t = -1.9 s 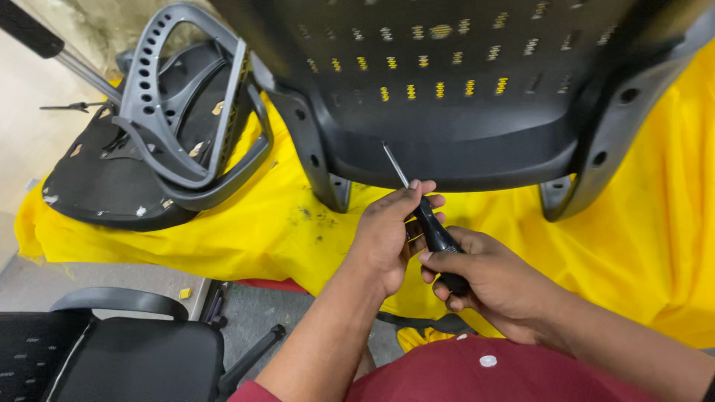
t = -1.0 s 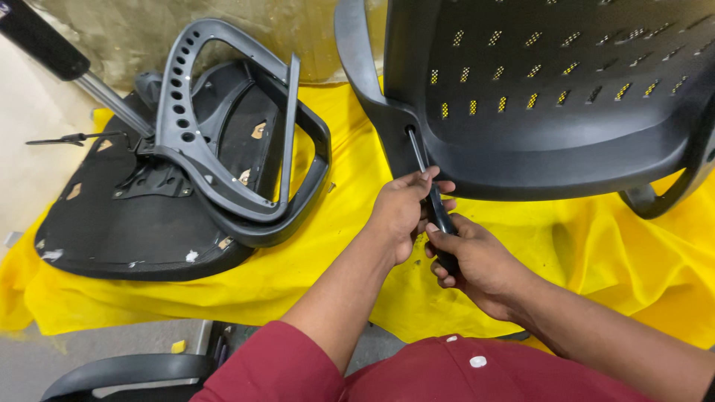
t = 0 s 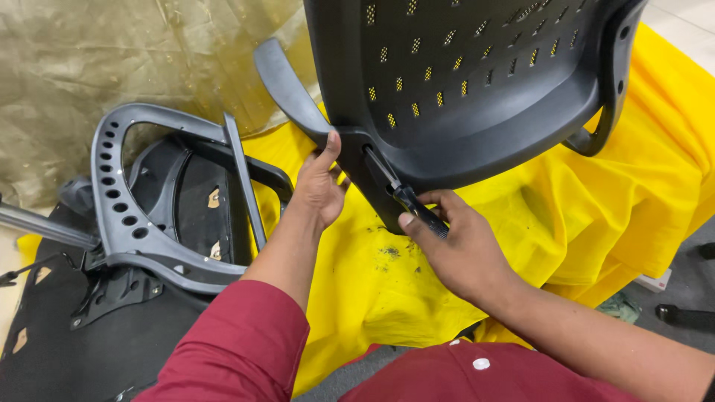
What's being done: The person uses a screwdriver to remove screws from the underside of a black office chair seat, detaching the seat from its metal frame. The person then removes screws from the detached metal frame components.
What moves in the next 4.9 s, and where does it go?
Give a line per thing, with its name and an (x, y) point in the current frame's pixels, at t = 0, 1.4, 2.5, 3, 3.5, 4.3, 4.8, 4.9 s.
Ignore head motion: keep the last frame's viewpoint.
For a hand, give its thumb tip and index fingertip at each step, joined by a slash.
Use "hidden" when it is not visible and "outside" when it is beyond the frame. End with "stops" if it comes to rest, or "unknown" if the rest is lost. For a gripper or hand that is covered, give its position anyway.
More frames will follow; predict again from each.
black-handled screwdriver: (407, 199) (399, 196) (403, 194) (394, 234) (402, 256) (450, 222) (471, 208) (464, 209)
left hand: (335, 134)/(337, 136) (335, 140)/(345, 133) (337, 138)/(347, 128) (319, 204)/(316, 204) (324, 225)/(304, 200) (374, 224)/(371, 213) (441, 245)/(439, 241) (437, 244)/(435, 240)
right hand: (403, 217)/(420, 197) (405, 214)/(406, 207) (423, 202)/(417, 215) (396, 250)/(400, 257) (397, 282)/(401, 280) (439, 243)/(443, 250) (459, 233)/(453, 238) (455, 236)/(450, 238)

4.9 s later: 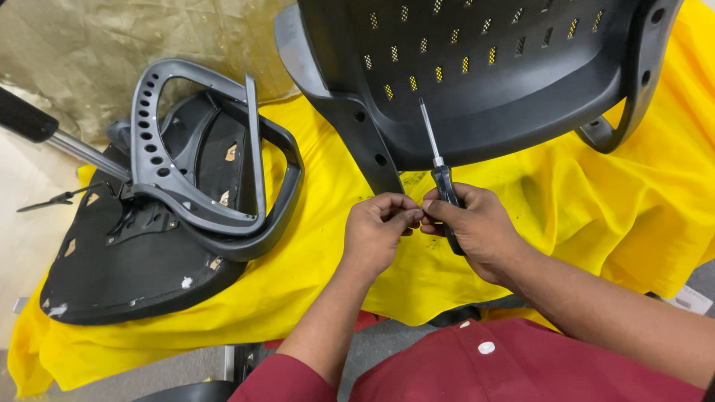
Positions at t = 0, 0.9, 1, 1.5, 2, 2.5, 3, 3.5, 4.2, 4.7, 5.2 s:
black-handled screwdriver: (442, 179) (559, 170) (556, 167) (561, 164) (582, 127) (598, 109) (676, 95) (698, 72) (674, 87) (648, 121) (678, 169)
black perforated chair back with armrests: (475, 40) (462, 30) (465, 33) (488, 25) outside outside outside outside outside (473, 13) (478, 2)
small metal bolt: (420, 210) hidden hidden hidden hidden hidden hidden hidden hidden hidden (649, 196)
left hand: (416, 212)/(416, 209) (367, 155)/(355, 166) (370, 163)/(359, 174) (386, 164)/(376, 190) (338, 137)/(363, 177) (322, 117)/(358, 166) (306, 108)/(318, 127) (327, 129)/(328, 150) (387, 151)/(352, 156) (546, 125)/(552, 126) (545, 107)/(526, 112)
right hand: (429, 203)/(426, 206) (526, 177)/(534, 177) (526, 173)/(533, 172) (547, 153)/(553, 150) (567, 113)/(568, 110) (581, 100)/(574, 93) (645, 90)/(630, 89) (683, 60)/(667, 75) (656, 64)/(654, 83) (623, 104)/(619, 118) (654, 176)/(644, 185)

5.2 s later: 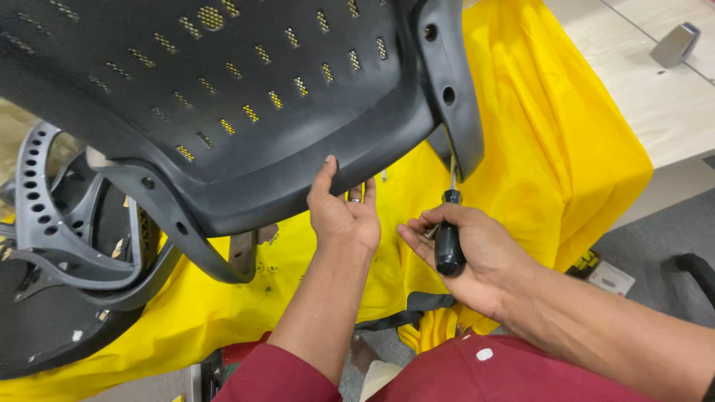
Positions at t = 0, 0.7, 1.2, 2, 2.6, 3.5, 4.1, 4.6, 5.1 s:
black-handled screwdriver: (451, 204) (455, 197) (520, 122) (529, 111) (519, 120) (534, 69) (501, 13) (458, 17) outside
black perforated chair back with armrests: (229, 76) (215, 81) (226, 74) (256, 92) (228, 72) (215, 35) outside outside outside
small metal bolt: (430, 231) hidden hidden hidden hidden hidden (455, 45) (435, 46) (437, 41)
left hand: (329, 158)/(331, 158) (310, 157)/(318, 166) (336, 162)/(330, 161) (353, 181)/(335, 189) (339, 167)/(343, 167) (441, 113)/(437, 104) (439, 74)/(430, 68) (432, 66)/(428, 66) (431, 62)/(430, 64)
right hand: (430, 213)/(429, 220) (440, 233)/(440, 233) (489, 146)/(484, 134) (501, 125)/(498, 118) (495, 131)/(492, 132) (504, 89)/(504, 91) (468, 46)/(469, 43) (445, 54)/(451, 48) (440, 37)/(445, 32)

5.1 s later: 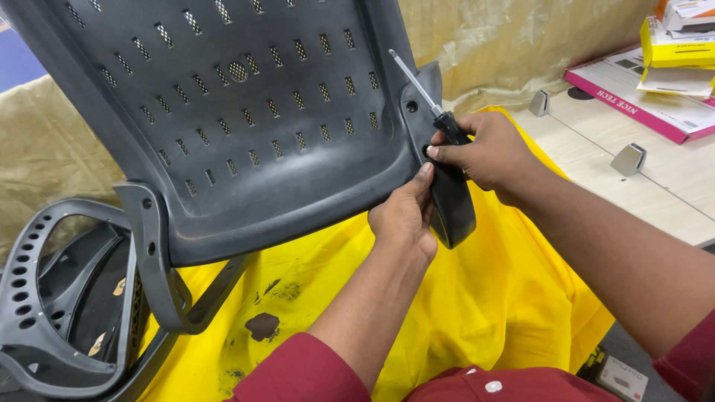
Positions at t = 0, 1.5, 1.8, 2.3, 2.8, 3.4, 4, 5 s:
black-handled screwdriver: (447, 124) (437, 114) (435, 115) (429, 114) (432, 114) (473, 209) (476, 253) (472, 238)
black perforated chair back with armrests: (248, 115) (244, 115) (243, 115) (243, 114) (250, 116) (252, 153) (260, 164) (258, 165)
small metal bolt: (429, 153) (424, 146) (423, 147) (421, 144) (426, 160) (432, 182) (432, 182) hidden
left hand: (426, 169)/(425, 169) (420, 162)/(421, 163) (419, 163)/(420, 163) (420, 161)/(420, 161) (423, 163)/(425, 164) (431, 191)/(421, 189) (431, 206)/(421, 201) (431, 206)/(422, 203)
right hand: (432, 151)/(436, 147) (430, 142)/(428, 143) (432, 146)/(430, 146) (425, 147)/(426, 144) (425, 144)/(432, 144) (484, 233)/(477, 204) (480, 281)/(480, 249) (490, 252)/(490, 256)

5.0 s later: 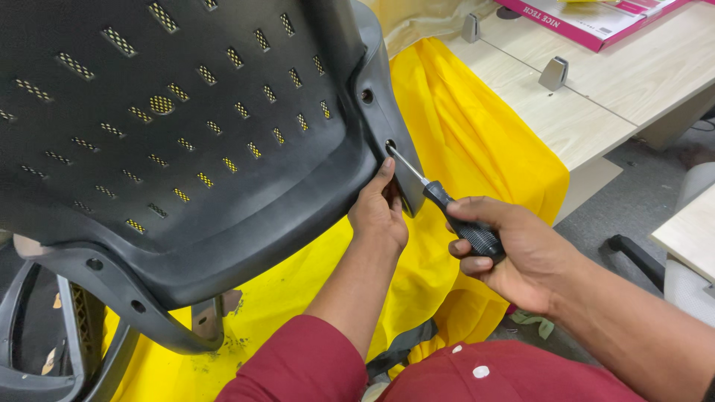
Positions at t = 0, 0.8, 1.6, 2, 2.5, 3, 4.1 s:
black-handled screwdriver: (437, 194) (441, 191) (438, 206) (426, 208) (428, 208) (441, 195) (431, 200)
black perforated chair back with armrests: (187, 146) (185, 145) (203, 155) (200, 157) (199, 156) (196, 164) (195, 173)
left hand: (390, 165)/(381, 163) (394, 169)/(383, 163) (401, 186)/(390, 178) (401, 185)/(387, 178) (399, 188)/(388, 182) (375, 183)/(381, 183) (358, 183)/(369, 187)
right hand: (456, 206)/(456, 210) (459, 219)/(468, 216) (450, 238)/(457, 222) (453, 221)/(441, 231) (460, 220)/(447, 236) (471, 230)/(476, 214) (456, 205)/(461, 205)

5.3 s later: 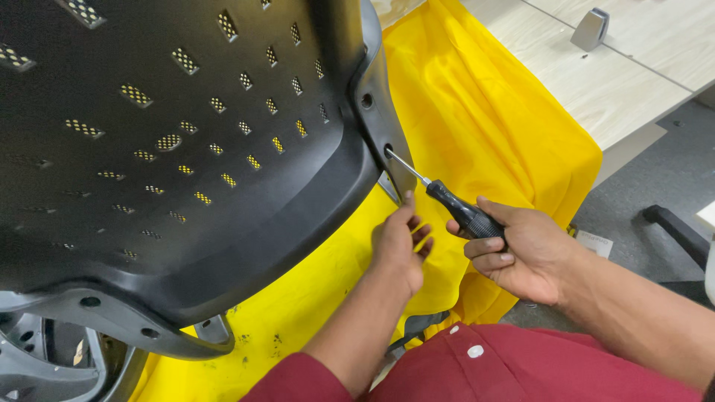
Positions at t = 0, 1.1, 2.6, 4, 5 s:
black-handled screwdriver: (439, 192) (440, 177) (439, 178) (436, 175) (446, 176)
left hand: (409, 192)/(416, 207) (438, 184)/(452, 186) (444, 173)/(456, 168) (446, 170)/(453, 176) (438, 162)/(451, 173)
right hand: (482, 202)/(464, 218) (481, 175)/(463, 196) (477, 172)/(454, 188) (455, 208)/(476, 198) (462, 190)/(460, 197)

